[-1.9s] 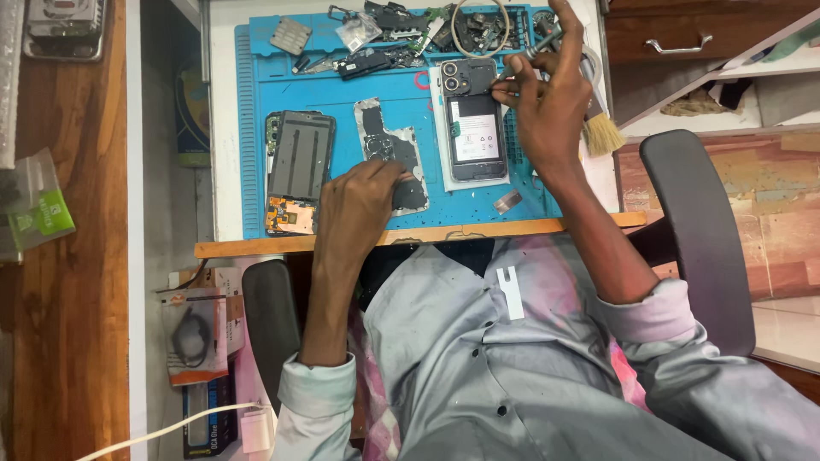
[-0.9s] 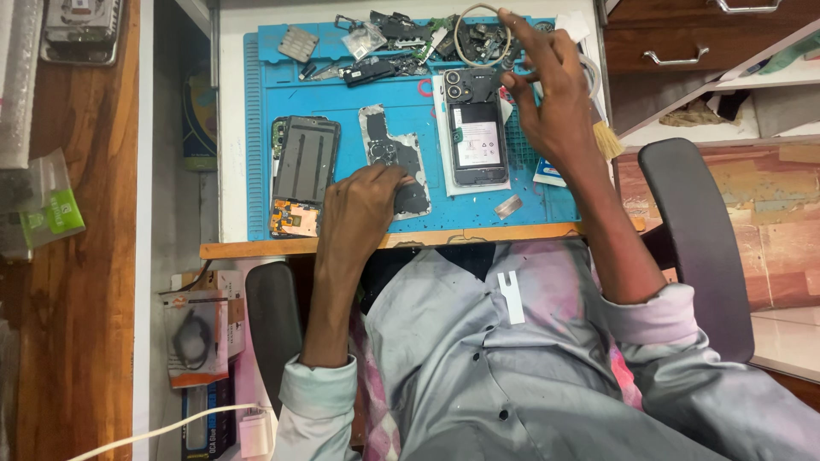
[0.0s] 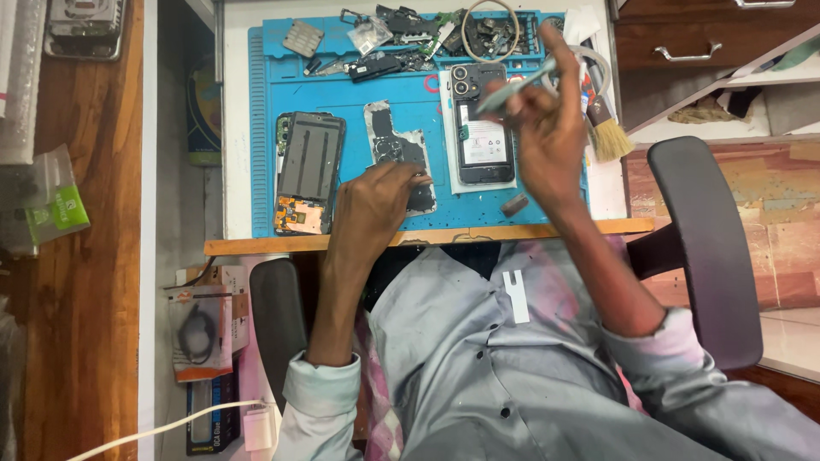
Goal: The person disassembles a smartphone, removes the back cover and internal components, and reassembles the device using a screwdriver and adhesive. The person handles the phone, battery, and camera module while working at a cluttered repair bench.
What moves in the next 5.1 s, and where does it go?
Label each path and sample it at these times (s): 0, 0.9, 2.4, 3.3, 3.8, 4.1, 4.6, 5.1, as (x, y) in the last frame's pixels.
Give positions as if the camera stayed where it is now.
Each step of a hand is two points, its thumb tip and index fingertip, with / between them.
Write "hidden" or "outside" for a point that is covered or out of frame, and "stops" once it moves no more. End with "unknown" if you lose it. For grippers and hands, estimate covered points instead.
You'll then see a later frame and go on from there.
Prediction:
smartphone body with exposed battery: (483, 127) (483, 127) (483, 127) (483, 127) (483, 127) (493, 116) (493, 111) (495, 122)
phone housing frame with camera lenses: (482, 120) (482, 120) (482, 120) (482, 120) (482, 120) (493, 108) (493, 105) (495, 111)
silver precision screwdriver: (511, 90) (480, 139) (528, 100) (465, 99) (512, 91) (541, 86) stops
white LCD packet with handwriting: (450, 136) (450, 136) (450, 136) (450, 136) (450, 136) (450, 136) (457, 115) (449, 128)
left hand: (422, 176)/(418, 169) (427, 176)/(421, 166) (409, 157)/(403, 151) (426, 152)/(419, 147) (441, 163)/(434, 156) (488, 181)/(483, 147) (482, 180)/(479, 136) (459, 141)/(438, 94)
right hand: (514, 96)/(553, 35) (482, 142)/(516, 79) (527, 106)/(551, 60) (458, 115)/(486, 55) (541, 107)/(551, 73) (510, 125)/(525, 107) (510, 152)/(517, 108) (541, 175)/(535, 123)

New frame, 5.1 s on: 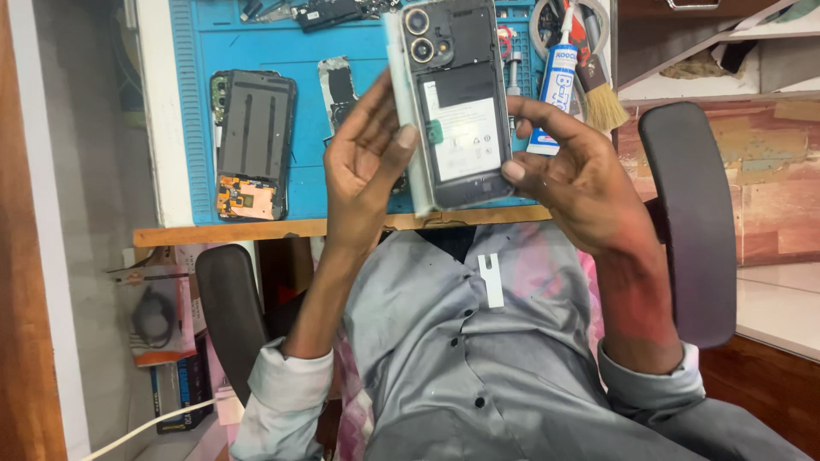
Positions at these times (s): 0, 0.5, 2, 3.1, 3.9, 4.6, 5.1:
smartphone body with exposed battery: (459, 109) (458, 143) (490, 275) (407, 285) (399, 277) (366, 283) (343, 290)
phone housing frame with camera lenses: (457, 100) (452, 140) (491, 279) (448, 296) (438, 283) (386, 283) (368, 298)
white LCD packet with handwriting: (407, 113) (396, 112) (448, 146) stops
left hand: (414, 137)/(392, 74) (404, 147)/(410, 114) (374, 182)/(375, 146) (415, 180)/(365, 149) (380, 168)/(347, 143) (310, 163)/(299, 150) (289, 164)/(265, 149)
right hand: (509, 174)/(504, 111) (531, 199)/(522, 127) (598, 228)/(557, 196) (490, 269)/(462, 230) (487, 299)/(450, 213) (485, 308)/(451, 236) (490, 280)/(460, 261)

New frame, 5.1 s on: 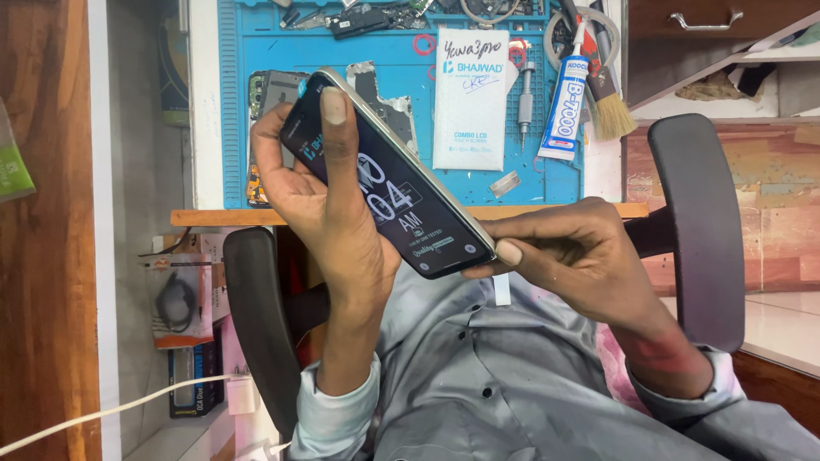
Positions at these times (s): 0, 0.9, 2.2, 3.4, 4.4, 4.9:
smartphone body with exposed battery: (388, 177) (409, 191) (459, 242) (469, 251) (500, 244) (433, 202)
phone housing frame with camera lenses: (413, 160) (442, 179) (508, 236) (486, 202) (522, 226) (437, 186)
left hand: (334, 117)/(311, 111) (388, 130)/(347, 118) (497, 195)/(456, 174) (529, 249)/(482, 189) (538, 288)/(522, 157) (411, 156)/(365, 136)
right hand: (508, 247)/(479, 229) (510, 265)/(485, 253) (502, 220)/(497, 166) (536, 224)/(515, 203) (549, 252)/(523, 227) (511, 247)/(514, 225)

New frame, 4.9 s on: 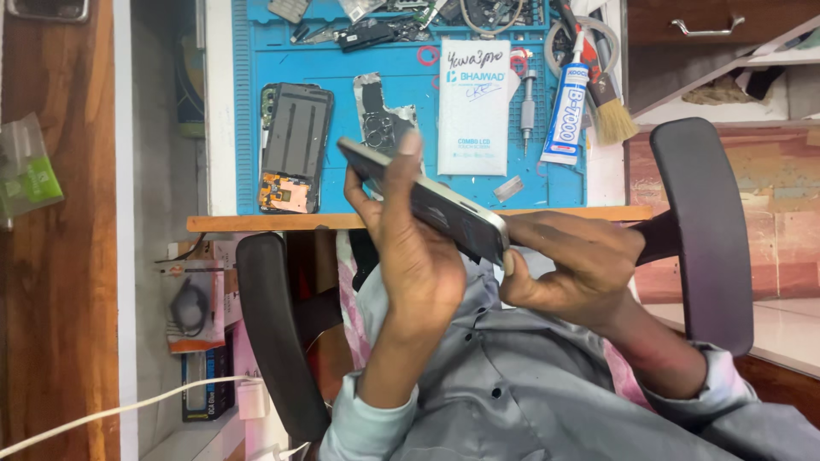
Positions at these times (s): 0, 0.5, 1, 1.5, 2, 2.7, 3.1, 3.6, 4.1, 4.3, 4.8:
smartphone body with exposed battery: (429, 202) (416, 199) (415, 198) (412, 198) (402, 213) (420, 222) (419, 236) (423, 252) (440, 281) (448, 286) (477, 271)
phone housing frame with camera lenses: (433, 187) (424, 191) (428, 203) (434, 199) (398, 216) (421, 222) (466, 225) (583, 83) (457, 105) (426, 110) (406, 106)
left hand: (407, 158)/(363, 140) (403, 159)/(334, 140) (415, 159)/(327, 129) (419, 160)/(327, 135) (370, 189)/(302, 131) (337, 197)/(363, 121) (338, 209)/(366, 126) (350, 218)/(385, 141) (404, 239)/(431, 174) (413, 235)/(448, 167) (444, 215)/(467, 185)
right hand: (506, 245)/(508, 223) (500, 237)/(495, 201) (508, 249)/(486, 232) (508, 249)/(491, 218) (484, 269)/(481, 241) (454, 333)/(468, 310) (512, 368)/(546, 329) (655, 173)/(617, 172) (472, 31)/(459, 38) (392, 50)/(388, 42) (460, 50)/(468, 32)

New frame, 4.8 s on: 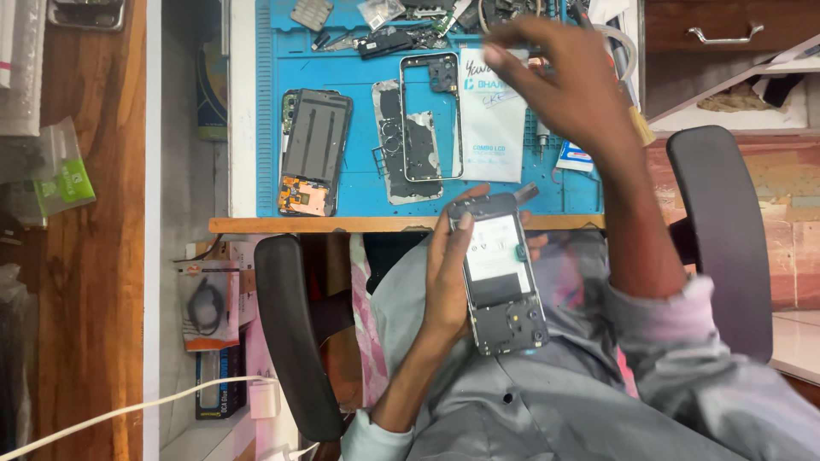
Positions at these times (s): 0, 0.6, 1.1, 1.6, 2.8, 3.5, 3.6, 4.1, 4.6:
smartphone body with exposed battery: (497, 273) (502, 93) (491, 103) (500, 103) (492, 102) stops
phone housing frame with camera lenses: (432, 117) (432, 117) (429, 107) (388, 87) (389, 129) (453, 95) (468, 93) (514, 97) (502, 89)
left hand: (466, 216)/(488, 188) (443, 112)/(436, 91) (439, 169)/(445, 158) (401, 142)/(398, 135) (373, 150)/(353, 149) (395, 143)/(385, 156) (407, 140)/(396, 158) (474, 175)/(464, 163) (473, 163)/(461, 131)
right hand: (485, 56)/(493, 39) (524, 121)/(529, 93) (510, 132)/(523, 99) (521, 128)/(531, 104) (483, 86)/(478, 20) (489, 129)/(472, 88) (484, 125)/(482, 88) (536, 90)/(563, 20) (522, 93)/(545, 30)

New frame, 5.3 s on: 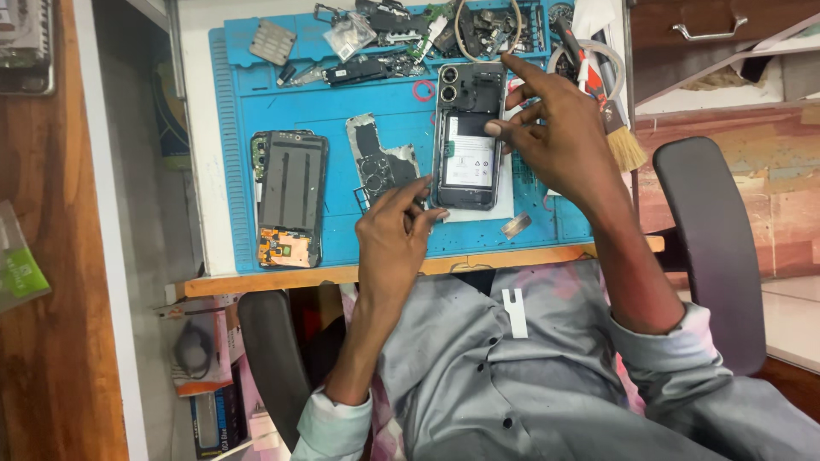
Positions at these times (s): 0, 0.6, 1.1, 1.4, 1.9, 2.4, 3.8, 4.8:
smartphone body with exposed battery: (469, 141) (472, 146) (475, 163) (472, 165) stops
phone housing frame with camera lenses: (468, 134) (471, 143) (474, 162) (471, 165) (467, 165) stops
white LCD packet with handwriting: (482, 213) (482, 213) (491, 237) stops
left hand: (440, 210)/(429, 174) (456, 222)/(437, 188) (464, 244)/(441, 193) (464, 246)/(441, 196) (462, 247)/(434, 193) (460, 248)/(436, 183) (456, 247)/(449, 215) (453, 239)/(445, 206)
right hand: (494, 133)/(507, 58) (491, 140)/(495, 73) (497, 151)/(492, 88) (496, 151)/(487, 92) (490, 154)/(487, 89) (492, 150)/(487, 92) (493, 148)/(496, 98) (493, 141)/(496, 88)

